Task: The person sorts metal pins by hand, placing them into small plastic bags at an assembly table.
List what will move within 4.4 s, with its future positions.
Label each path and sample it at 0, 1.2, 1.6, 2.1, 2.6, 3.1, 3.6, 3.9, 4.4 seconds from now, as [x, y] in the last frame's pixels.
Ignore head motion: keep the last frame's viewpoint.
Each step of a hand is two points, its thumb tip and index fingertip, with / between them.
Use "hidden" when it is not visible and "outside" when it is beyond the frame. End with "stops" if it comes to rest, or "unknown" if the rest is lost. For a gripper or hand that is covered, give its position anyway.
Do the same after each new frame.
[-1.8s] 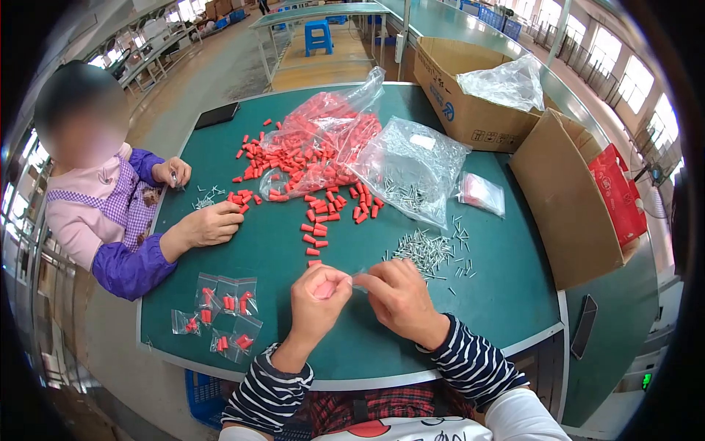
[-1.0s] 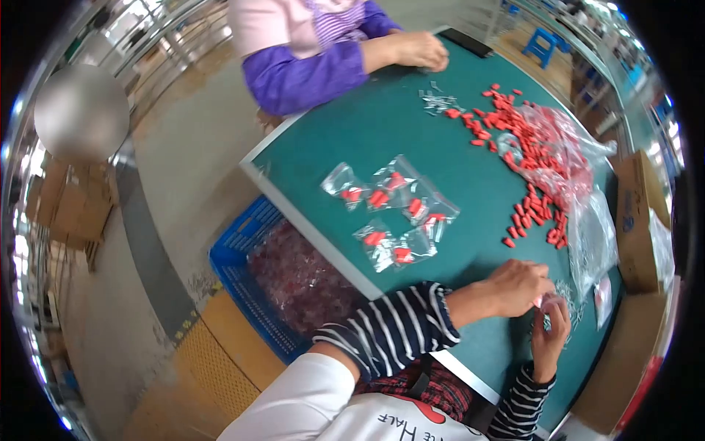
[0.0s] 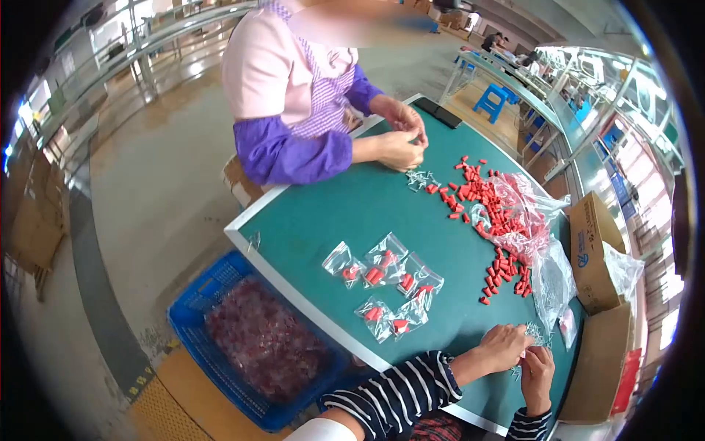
small clear zip bag: [523, 358] hidden hidden hidden hidden [518, 325] [512, 331] [518, 342] [521, 350]
stack of red-edged zip bags: hidden hidden hidden hidden hidden [512, 324] [504, 326] [510, 337] [512, 345]
left hand: [514, 355]/[526, 341] [520, 353]/[521, 346] [526, 345]/[523, 338] [530, 344]/[525, 338] [527, 336]/[525, 320] [525, 333]/[525, 312] [510, 343]/[519, 318] [514, 353]/[527, 330] [517, 360]/[529, 336]
right hand: [523, 361]/[525, 355] [524, 357]/[525, 344] [532, 343]/[534, 333] [536, 341]/[535, 330] [538, 344]/[547, 325] [526, 349]/[531, 341] [539, 350]/[545, 344] [545, 350]/[550, 339] [542, 351]/[551, 335]

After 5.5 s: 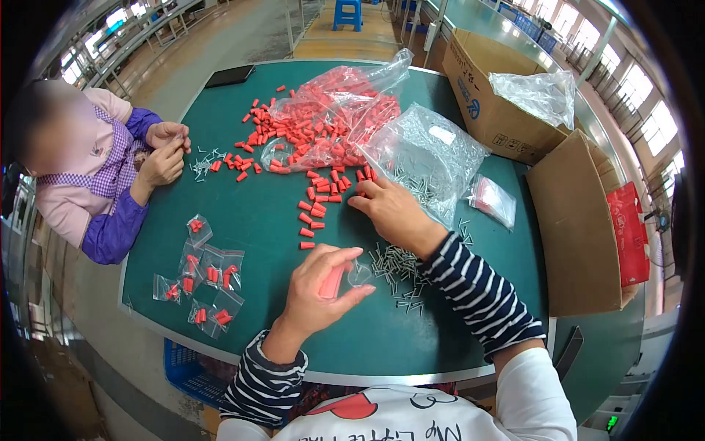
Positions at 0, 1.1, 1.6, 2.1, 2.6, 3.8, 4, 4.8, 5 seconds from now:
small clear zip bag: [358, 273] [346, 264] [355, 263] [358, 258] [255, 272] [351, 249] [355, 251] [224, 317] [224, 317]
stack of red-edged zip bags: [332, 282] [328, 270] [318, 264] [311, 264] hidden [302, 258] [303, 257] [342, 254] [365, 265]
pair of red plastic caps: hidden [349, 265] [356, 267] [356, 264] [247, 278] [347, 258] [353, 260] [226, 321] [226, 321]
left hand: [369, 289]/[360, 250] [359, 280]/[350, 248] [348, 261]/[344, 244] [339, 255]/[331, 247] [314, 234]/[319, 230] [330, 248]/[334, 247] [329, 240]/[335, 242] [355, 245]/[367, 238] [382, 254]/[395, 249]
right hand: [370, 210]/[354, 201] [386, 267]/[367, 244] [368, 264]/[367, 261] [362, 257]/[365, 256] [234, 259]/[236, 252] [351, 236]/[348, 249] [353, 240]/[349, 247] [362, 271]/[368, 263] [381, 273]/[384, 272]

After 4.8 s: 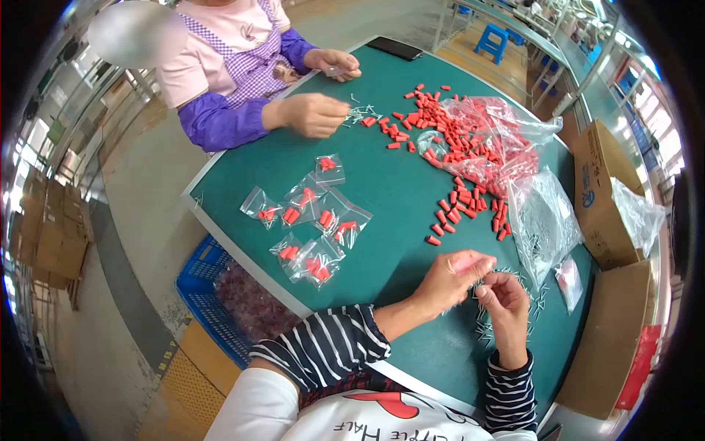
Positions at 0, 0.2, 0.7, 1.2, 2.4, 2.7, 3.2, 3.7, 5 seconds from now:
small clear zip bag: hidden hidden [492, 292] [504, 309] [496, 309] [497, 304] [507, 302] [516, 294] [491, 313]
stack of red-edged zip bags: [468, 265] [480, 283] [469, 283] [477, 280] [478, 298] [477, 286] [491, 278] hidden [476, 304]
left hand: [489, 263]/[492, 262] [501, 281]/[506, 282] [489, 257]/[487, 256] [498, 290]/[503, 282] [499, 301]/[495, 291] [493, 291]/[492, 284] [493, 275]/[488, 274] [492, 298]/[490, 289] [486, 323]/[500, 302]
right hand: [480, 287]/[485, 283] [485, 296]/[486, 297] [510, 291]/[509, 284] [521, 296]/[523, 286] [501, 301]/[501, 300] [500, 297]/[506, 296] [509, 296]/[505, 282] [512, 301]/[513, 297] [548, 318]/[553, 312]

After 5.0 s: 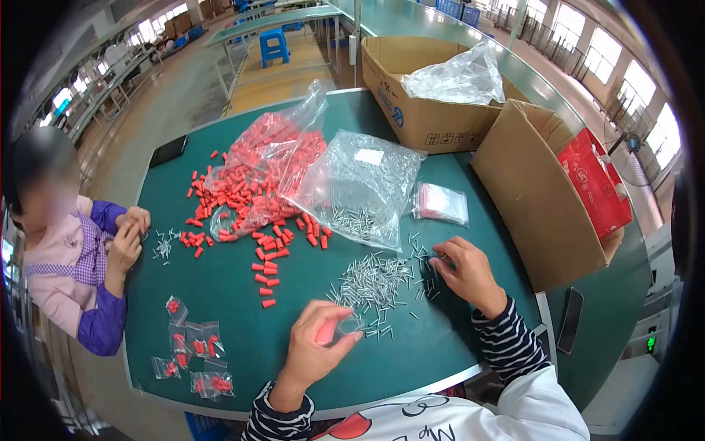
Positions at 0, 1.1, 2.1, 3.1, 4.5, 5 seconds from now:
small clear zip bag: [349, 326] [351, 327] [351, 317] [279, 328] [324, 308] [302, 291]
stack of red-edged zip bags: [326, 332] [328, 333] [327, 327] [252, 325] [300, 314] [282, 304]
pair of red plastic caps: hidden hidden hidden hidden [307, 256] [301, 282]
pinch of metal pins: [431, 259] [409, 270] [346, 317] hidden hidden hidden
left hand: [356, 334]/[347, 313] [358, 335]/[350, 315] [356, 326]/[346, 304] [255, 332]/[267, 303] [333, 319]/[327, 297] [311, 301]/[293, 283]
right hand: [435, 263]/[436, 253] [410, 280]/[413, 271] [356, 319]/[352, 306] [363, 314]/[364, 307] [309, 264]/[308, 248] [308, 299]/[310, 278]

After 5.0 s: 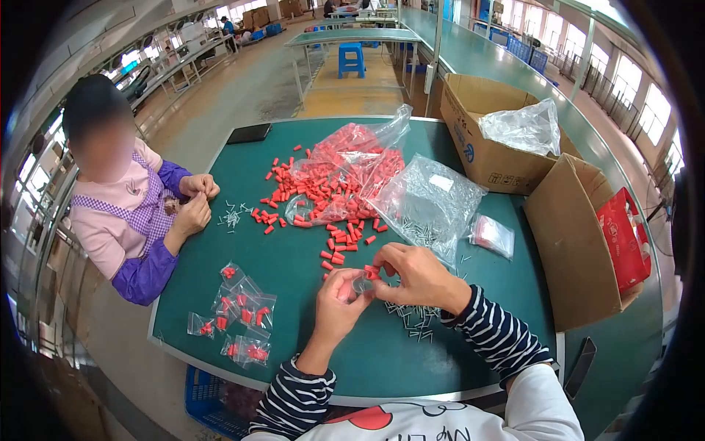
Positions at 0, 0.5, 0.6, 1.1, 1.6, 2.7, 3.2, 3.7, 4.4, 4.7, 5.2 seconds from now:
small clear zip bag: [363, 283] [365, 302] [364, 301] [382, 290] [381, 291] [382, 296] [360, 307] [252, 361] stops
stack of red-edged zip bags: [346, 289] [359, 297] [359, 296] [361, 302] [348, 299] [355, 301] [341, 296] [354, 304] [344, 296] [351, 302] [338, 302]
pair of red plastic caps: [371, 272] hidden hidden hidden hidden [389, 305] [326, 336] [262, 360] stops
left hand: [372, 292]/[361, 273] [379, 303]/[372, 283] [381, 301]/[370, 282] [382, 298]/[381, 282] [371, 292]/[369, 287] [377, 292]/[374, 284] [359, 288]/[366, 283] [364, 291]/[376, 289] [367, 287]/[367, 276] [378, 294]/[380, 286] [372, 294]/[360, 293]
right hand: [378, 285]/[383, 268] [381, 297]/[382, 281] [378, 290]/[377, 278] [387, 296]/[379, 279] [389, 285]/[387, 284] [389, 284]/[389, 283] [357, 296]/[355, 277] [370, 308]/[374, 296] [393, 281]/[390, 273] [390, 292]/[387, 281] [384, 293]/[385, 290]

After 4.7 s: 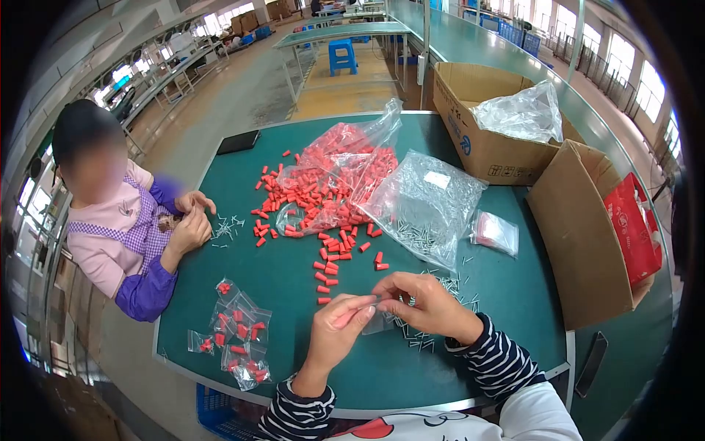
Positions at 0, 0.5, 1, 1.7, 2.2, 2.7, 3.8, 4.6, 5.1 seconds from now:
small clear zip bag: [378, 315] [364, 314] [373, 314] [366, 299] [375, 299] [370, 320] [373, 315] [372, 311] [378, 314]
stack of red-edged zip bags: [344, 318] [329, 318] [346, 322] [331, 314] [336, 314] [348, 323] [351, 320] [349, 316] [355, 318]
pinch of metal pins: hidden hidden hidden hidden hidden hidden [410, 291] [401, 284] [399, 281]
left hand: [371, 308]/[374, 299] [365, 308]/[352, 308] [372, 313]/[365, 308] [353, 303]/[352, 303] [367, 315]/[357, 295] [380, 336]/[374, 305] [382, 325]/[372, 304] [384, 322]/[373, 299] [385, 325]/[377, 301]
right hand: [382, 306]/[379, 295] [376, 308]/[377, 305] [378, 310]/[378, 304] [378, 311]/[376, 303] [391, 315]/[378, 307] [391, 329]/[378, 325] [420, 298]/[421, 295] [407, 286]/[404, 284] [404, 282]/[401, 283]

